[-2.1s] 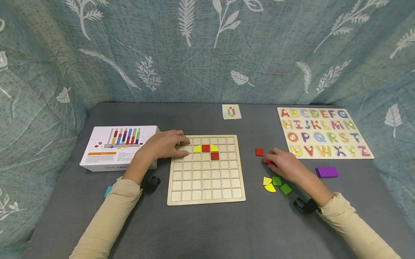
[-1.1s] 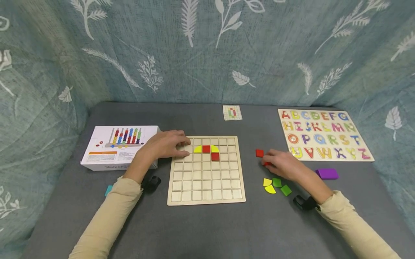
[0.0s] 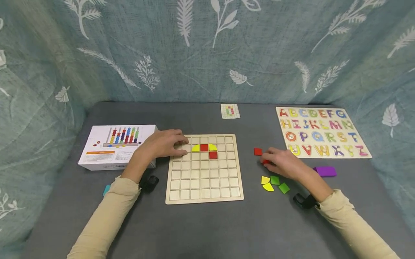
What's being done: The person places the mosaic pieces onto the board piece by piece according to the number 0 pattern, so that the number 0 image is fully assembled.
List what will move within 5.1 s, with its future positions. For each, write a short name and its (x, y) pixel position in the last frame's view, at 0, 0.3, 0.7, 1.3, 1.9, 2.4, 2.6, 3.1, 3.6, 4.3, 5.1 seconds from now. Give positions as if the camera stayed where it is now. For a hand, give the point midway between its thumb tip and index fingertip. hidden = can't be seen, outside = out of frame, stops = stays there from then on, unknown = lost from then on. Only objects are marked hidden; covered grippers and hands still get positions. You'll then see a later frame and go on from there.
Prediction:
red square tile: (266, 162) (266, 162) (266, 161) (267, 160) (267, 161) (267, 160) (264, 159) (227, 165) (216, 165) (215, 165) (213, 163)
right hand: (254, 165) (254, 164) (253, 164) (254, 163) (255, 163) (254, 162) (251, 162) (216, 168) (205, 167) stops

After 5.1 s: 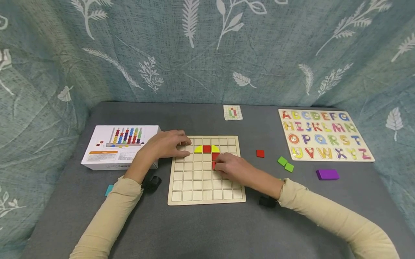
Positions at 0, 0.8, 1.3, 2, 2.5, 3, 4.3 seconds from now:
right hand: (210, 170) (240, 161) (245, 158) stops

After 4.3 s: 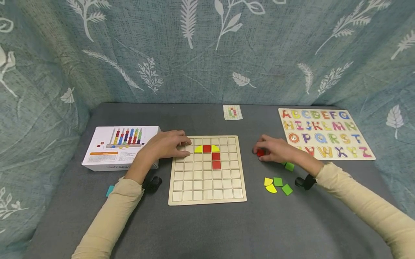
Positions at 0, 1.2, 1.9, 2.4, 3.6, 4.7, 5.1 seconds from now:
red square tile: (261, 153) (261, 153) (261, 152) (251, 158) (219, 173) stops
right hand: (248, 156) (247, 158) (248, 156) (237, 162) (207, 175) (206, 176) (222, 180)

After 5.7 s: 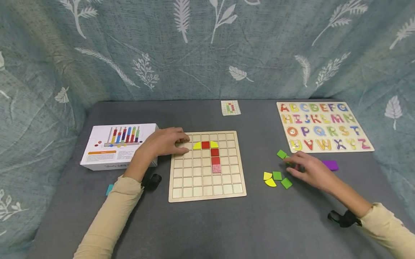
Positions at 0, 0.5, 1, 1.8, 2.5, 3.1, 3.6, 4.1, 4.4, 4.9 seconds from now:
yellow quarter-circle tile: (270, 183) (270, 183) (269, 184) (267, 188) (266, 191) (221, 175) (218, 171) (217, 177) (217, 180) hidden
right hand: (275, 166) (263, 181) (262, 186) (259, 191) (253, 191) (211, 177) (207, 173) (206, 180) stops

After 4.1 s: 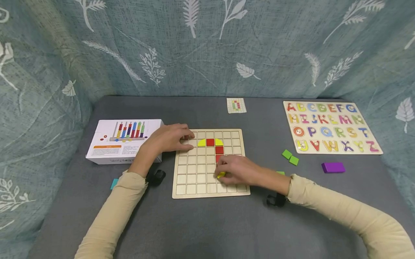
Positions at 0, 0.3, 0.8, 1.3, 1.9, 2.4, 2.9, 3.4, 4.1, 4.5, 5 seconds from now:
right hand: (210, 177) (210, 181) (211, 180) (209, 178) (211, 180) (212, 186) (213, 170) (213, 170) (272, 155) (282, 156) (280, 159)

